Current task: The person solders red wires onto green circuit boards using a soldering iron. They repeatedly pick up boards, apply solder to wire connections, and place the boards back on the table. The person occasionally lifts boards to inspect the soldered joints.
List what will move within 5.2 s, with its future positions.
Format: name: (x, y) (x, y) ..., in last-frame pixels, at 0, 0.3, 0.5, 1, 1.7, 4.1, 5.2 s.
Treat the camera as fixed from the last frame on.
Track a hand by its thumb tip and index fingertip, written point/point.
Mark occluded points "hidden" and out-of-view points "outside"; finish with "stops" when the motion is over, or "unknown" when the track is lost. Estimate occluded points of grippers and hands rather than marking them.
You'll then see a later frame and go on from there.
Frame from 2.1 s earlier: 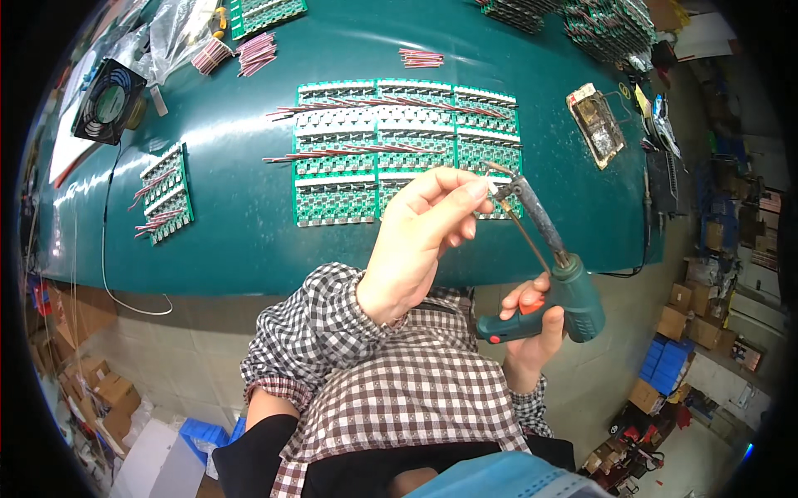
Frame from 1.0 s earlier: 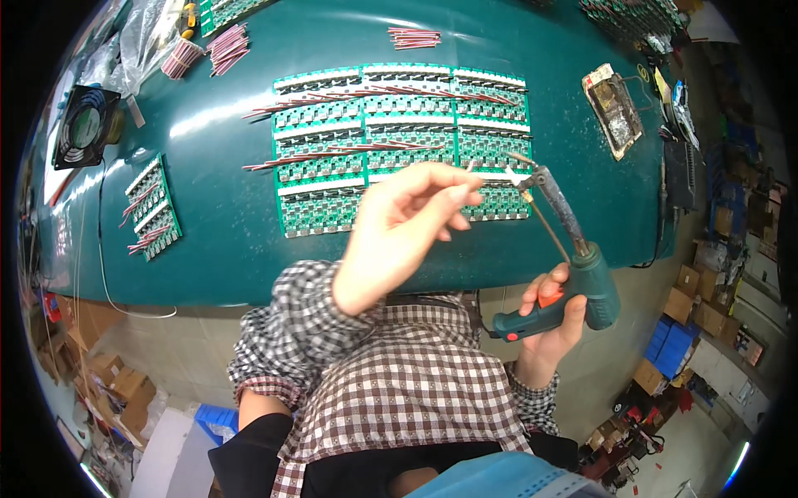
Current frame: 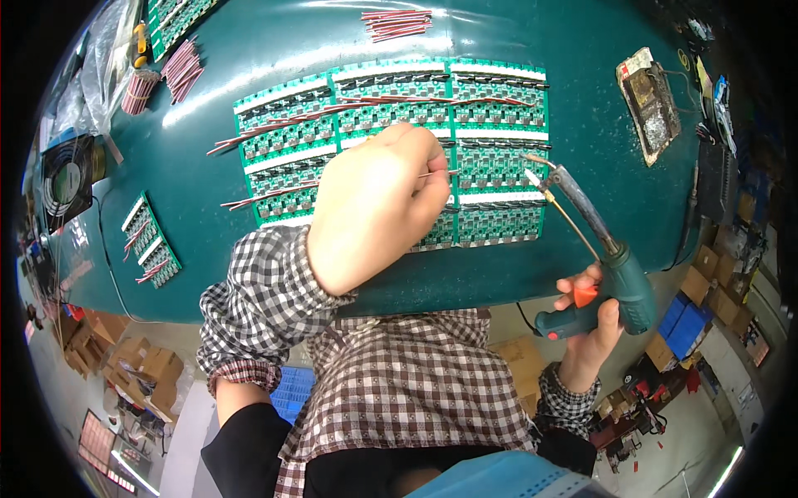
green soldering gun: (620, 265) (618, 262) (613, 260) (616, 253) (609, 251) (592, 245) (596, 249)
short red wire: (433, 173) (439, 166) (424, 158) (446, 164) (450, 162) (452, 162) (447, 167)
left hand: (431, 173)/(429, 169) (437, 165)/(436, 162) (422, 160)/(423, 155) (444, 164)/(440, 160) stops
right hand: (612, 305)/(594, 261) (611, 304)/(591, 262) (614, 300)/(590, 263) (614, 289)/(593, 259) (601, 288)/(587, 257) (580, 283)/(577, 253) (589, 284)/(581, 253)

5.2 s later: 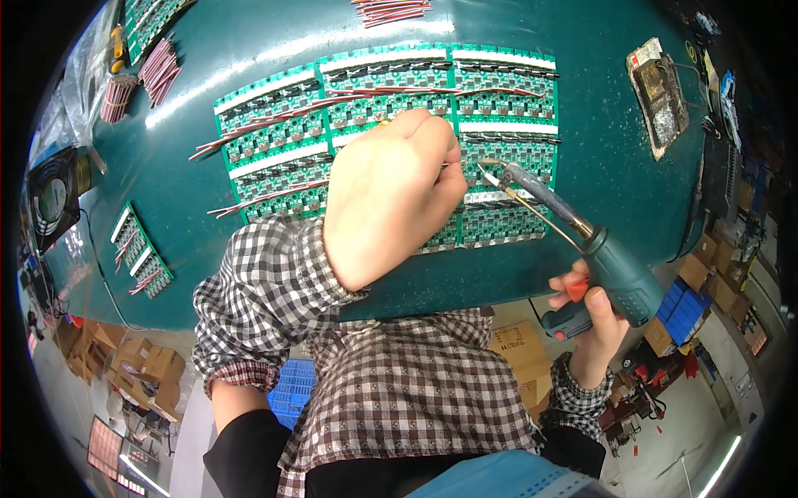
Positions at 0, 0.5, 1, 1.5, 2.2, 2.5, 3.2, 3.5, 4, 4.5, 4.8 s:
green soldering gun: (602, 250) (600, 252) (598, 253) (597, 251) (597, 252) (600, 253) (601, 255) (616, 251) (608, 232) (605, 232) (610, 237)
right hand: (595, 288)/(586, 252) (584, 293)/(581, 259) (582, 293)/(578, 261) (580, 294)/(576, 261) (578, 295)/(577, 261) (582, 299)/(580, 262) (584, 296)/(581, 261) (611, 290)/(599, 245) (608, 268)/(590, 215) (601, 271)/(584, 217) (609, 275)/(588, 223)

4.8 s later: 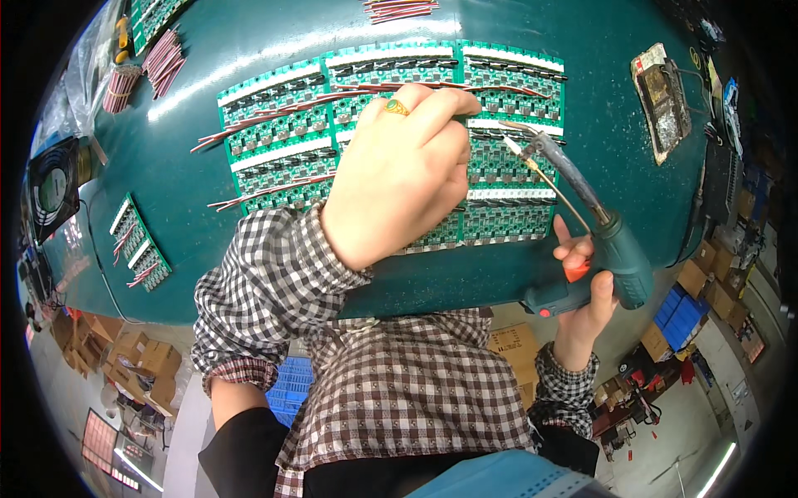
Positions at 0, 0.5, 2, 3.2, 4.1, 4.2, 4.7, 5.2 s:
green soldering gun: (612, 239) (604, 266) (588, 262) (638, 240) (605, 113) (619, 116) (617, 125) (618, 130)
right hand: (611, 277)/(590, 225) (588, 304)/(575, 275) (564, 304)/(566, 270) (638, 273)/(606, 243) (623, 137)/(577, 120) (628, 139)/(586, 122) (631, 141)/(600, 125) (635, 147)/(598, 132)

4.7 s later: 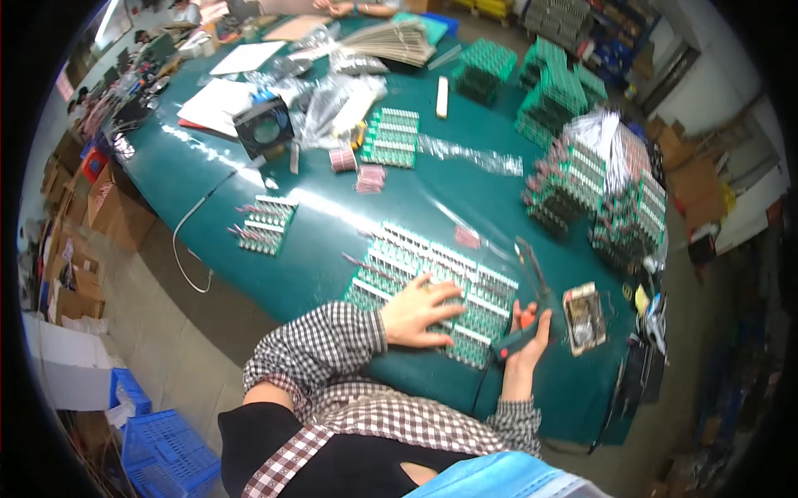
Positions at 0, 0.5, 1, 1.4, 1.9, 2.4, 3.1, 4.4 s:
green soldering gun: (541, 305) (542, 308) (539, 308) (541, 307) (541, 318) (564, 339) (564, 341) (572, 372)
left hand: (447, 340)/(461, 307) (449, 344)/(465, 310) (449, 347)/(467, 312) (449, 347)/(466, 312) (448, 350)/(466, 313) (444, 249)/(451, 239) (464, 247)/(462, 243) (460, 304)/(458, 305)
right hand: (548, 311)/(533, 307) (550, 314)/(532, 312) (542, 316)/(526, 311) (543, 317)/(527, 312) (542, 321)/(530, 313) (566, 346)/(548, 338) (567, 352)/(549, 343) (573, 391)/(553, 377)

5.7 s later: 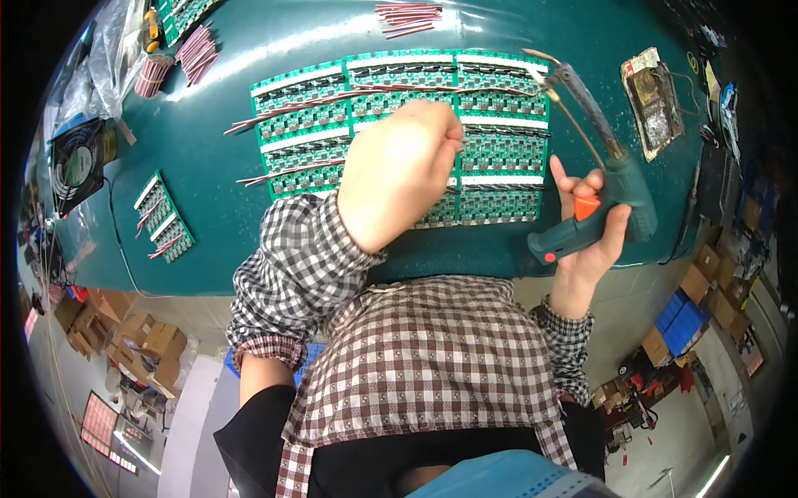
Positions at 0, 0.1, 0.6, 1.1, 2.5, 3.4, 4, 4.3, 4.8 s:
green soldering gun: (622, 176) (634, 191) (635, 235) (623, 242) (586, 243) (577, 242) (575, 242) (574, 242) (581, 246)
short red wire: (448, 138) (446, 137) (466, 148) stops
right hand: (631, 211)/(595, 173) (640, 226)/(605, 187) (629, 271)/(606, 228) (613, 275)/(597, 239) (570, 276)/(568, 245) (552, 277)/(557, 255) (546, 278)/(557, 257) (544, 278)/(565, 249) (550, 280)/(568, 247)

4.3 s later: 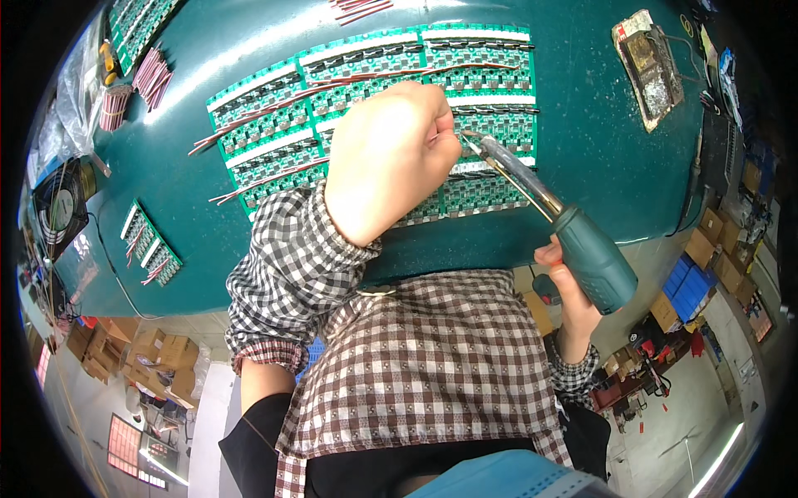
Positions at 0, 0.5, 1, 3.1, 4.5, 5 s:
right hand: (542, 269)/(564, 236) (548, 271)/(568, 234) (546, 270)/(572, 233) (540, 272)/(572, 229) (541, 274)/(583, 227) (551, 273)/(572, 236)

